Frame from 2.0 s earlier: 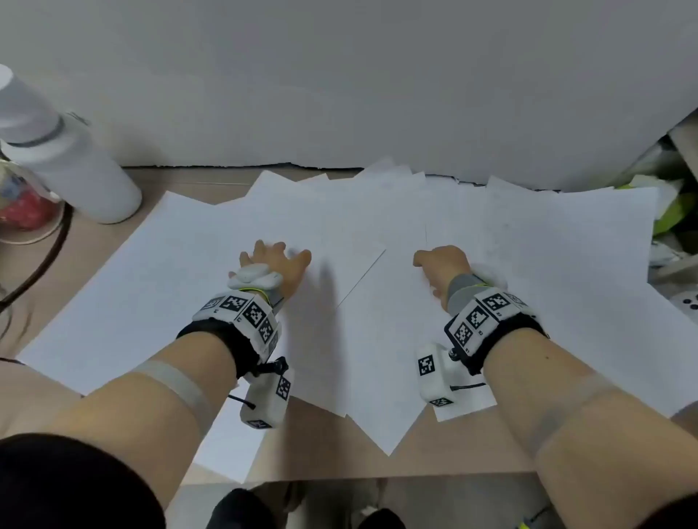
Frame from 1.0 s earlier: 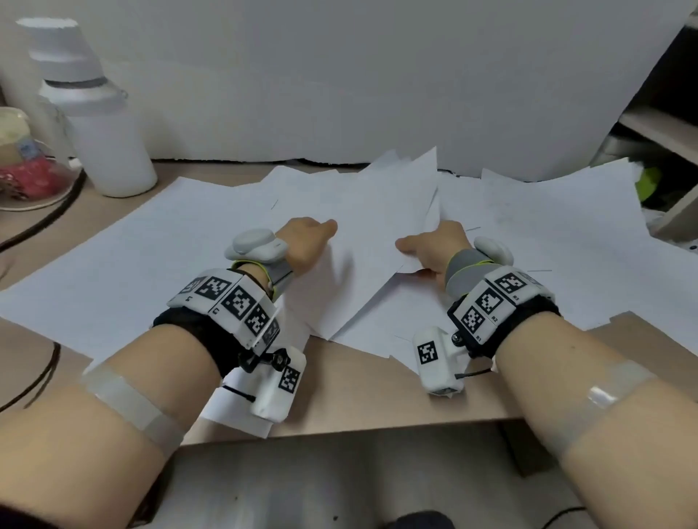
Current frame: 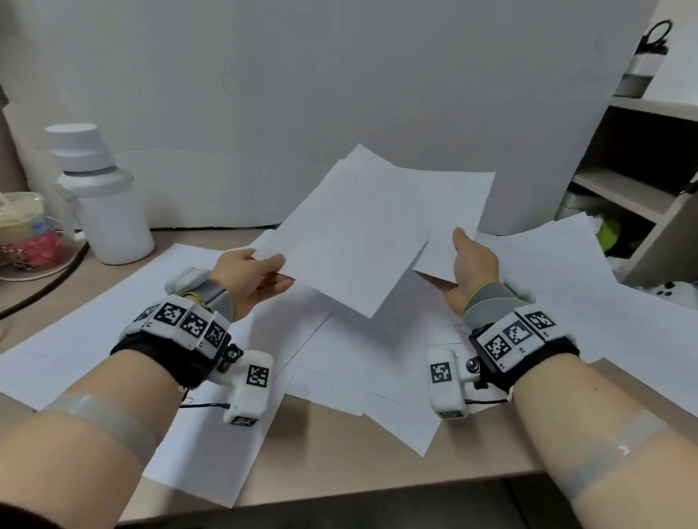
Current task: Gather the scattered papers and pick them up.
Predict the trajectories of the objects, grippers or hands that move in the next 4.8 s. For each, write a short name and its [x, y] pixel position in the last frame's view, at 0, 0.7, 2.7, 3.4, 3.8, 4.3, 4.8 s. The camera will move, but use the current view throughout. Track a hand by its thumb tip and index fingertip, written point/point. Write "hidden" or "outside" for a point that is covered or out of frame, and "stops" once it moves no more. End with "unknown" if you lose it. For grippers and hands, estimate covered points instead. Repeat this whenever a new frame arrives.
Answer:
stack of white paper sheets: [371, 224] [379, 271] [395, 267] [390, 262] [393, 268] [403, 271] [404, 273]
left hand: [284, 262]/[279, 260] [342, 307]/[344, 305] [369, 273]/[358, 259] [368, 289]/[366, 274] [371, 293]/[373, 274] stops
right hand: [449, 232]/[441, 235] [415, 300]/[411, 296] [517, 319]/[525, 326] [488, 314]/[495, 305] [510, 324]/[549, 316] [495, 335]/[548, 326] [504, 328]/[553, 319]

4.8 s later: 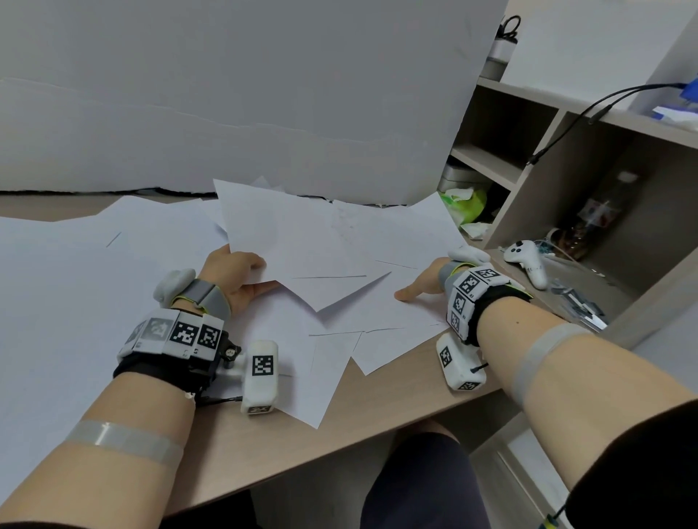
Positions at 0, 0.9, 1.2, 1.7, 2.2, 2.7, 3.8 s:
white paper sheet: hidden [390, 271] [396, 269] [389, 276] [383, 223] [313, 125] hidden
left hand: [261, 267]/[263, 250] [260, 266]/[256, 251] [261, 267]/[262, 250] [263, 272]/[266, 253] [265, 270]/[268, 252] [274, 271]/[279, 252] [282, 279]/[282, 269]
right hand: [396, 291]/[436, 279] [410, 277]/[416, 283] [411, 270]/[423, 272] [390, 295]/[422, 283] [423, 237]/[432, 230] [359, 193]/[348, 204] [344, 247]/[345, 246]

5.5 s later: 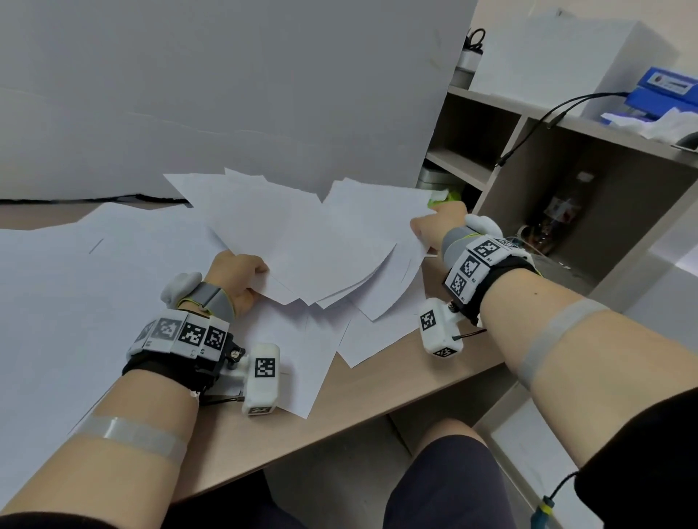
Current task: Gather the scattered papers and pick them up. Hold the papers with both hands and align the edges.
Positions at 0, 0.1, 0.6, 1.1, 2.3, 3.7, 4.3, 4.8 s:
stack of white paper sheets: [292, 238] [293, 237] [295, 250] [302, 241] [186, 131] [82, 113] [81, 120] [84, 110]
few white paper sheets: [380, 235] [380, 214] [349, 95] hidden hidden hidden hidden hidden
left hand: [266, 273]/[262, 262] [266, 274]/[264, 264] [268, 281]/[273, 267] [249, 238]/[272, 245] [137, 182]/[137, 170] [6, 142]/outside [18, 142]/outside [5, 121]/outside
right hand: [417, 220]/[423, 216] [419, 194]/[417, 196] [356, 63]/[376, 64] [377, 221]/[383, 228] [241, 160]/[260, 158] [166, 143]/[169, 140] [160, 135]/[162, 131] [160, 123]/[165, 122]

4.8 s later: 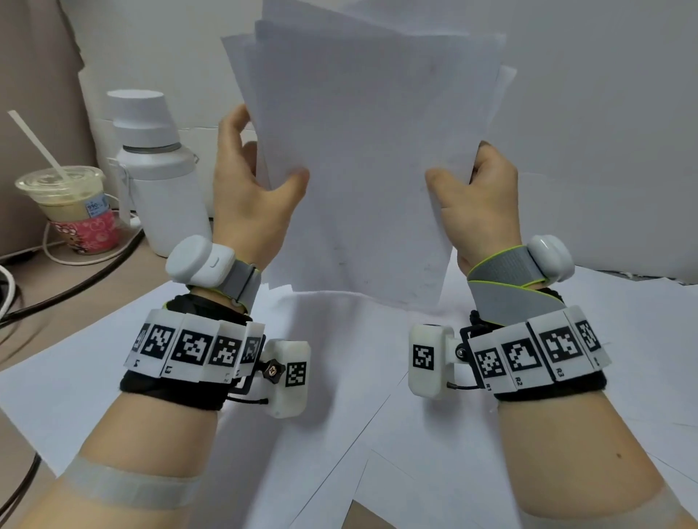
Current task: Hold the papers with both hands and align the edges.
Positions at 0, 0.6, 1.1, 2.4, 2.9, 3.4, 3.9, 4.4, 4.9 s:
stack of white paper sheets: [365, 161] [356, 152] [365, 180] [324, 148] [343, 181] [345, 225] stops
left hand: [304, 175]/[261, 118] [307, 185]/[296, 161] [313, 189]/[297, 167] [276, 204]/[261, 190] [259, 194]/[232, 164] [261, 200]/[190, 123] [256, 196]/[223, 133] [250, 200]/[206, 117] [249, 202]/[226, 129]
right hand: [432, 174]/[435, 171] [416, 166]/[411, 152] [415, 193]/[414, 174] [411, 215]/[421, 207] [442, 199]/[449, 195] [445, 209]/[502, 137] [448, 200]/[466, 155] [445, 212]/[480, 136] [442, 210]/[457, 139]

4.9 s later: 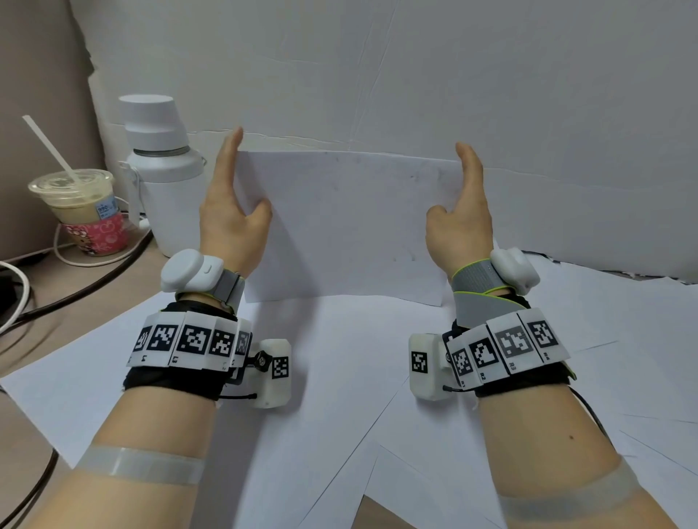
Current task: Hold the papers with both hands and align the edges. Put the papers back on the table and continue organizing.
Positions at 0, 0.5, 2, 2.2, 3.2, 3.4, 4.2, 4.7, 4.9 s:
stack of white paper sheets: [347, 227] [351, 227] [358, 178] [358, 175] [448, 280] [456, 296] [463, 320] [457, 319] [456, 316]
left hand: [258, 204]/[236, 133] [268, 208]/[206, 151] [339, 235]/[339, 233] [340, 234]/[339, 228] [411, 306]/[411, 286] [416, 318]/[417, 301] [411, 331]/[418, 318] [410, 330]/[415, 320] [410, 328]/[412, 315]
right hand: [447, 212]/[462, 142] [449, 207]/[482, 173] [446, 210]/[449, 206] [449, 214]/[451, 211] [630, 367]/[652, 372] [647, 372]/[676, 380] [585, 389]/[602, 384] [562, 363]/[578, 344] [572, 365]/[584, 350]

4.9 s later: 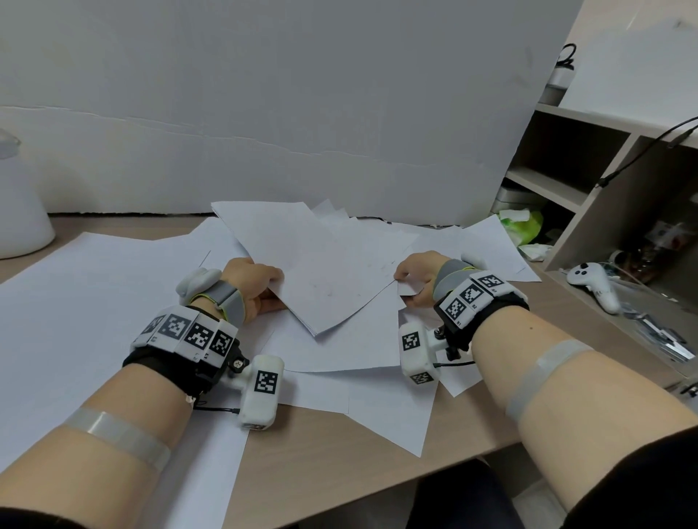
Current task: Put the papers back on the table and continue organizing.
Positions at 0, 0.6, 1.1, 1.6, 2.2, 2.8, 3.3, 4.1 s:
stack of white paper sheets: [316, 264] [303, 255] [301, 258] [319, 266] [334, 276] [342, 276] [329, 249] [303, 257]
pair of white paper sheets: hidden [380, 266] [383, 268] [401, 165] [351, 117] hidden hidden hidden
left hand: [282, 280]/[282, 270] [273, 276]/[272, 268] [272, 278]/[272, 267] [286, 281]/[288, 271] [297, 282]/[297, 277] [296, 281]/[303, 276] [290, 277]/[292, 263] [281, 285]/[284, 277]
right hand: [394, 281]/[400, 270] [398, 264]/[395, 266] [397, 296]/[398, 290] [452, 176]/[455, 170] [423, 151]/[429, 147] [401, 264]/[404, 259] [412, 276]/[409, 270] [335, 278]/[340, 284]

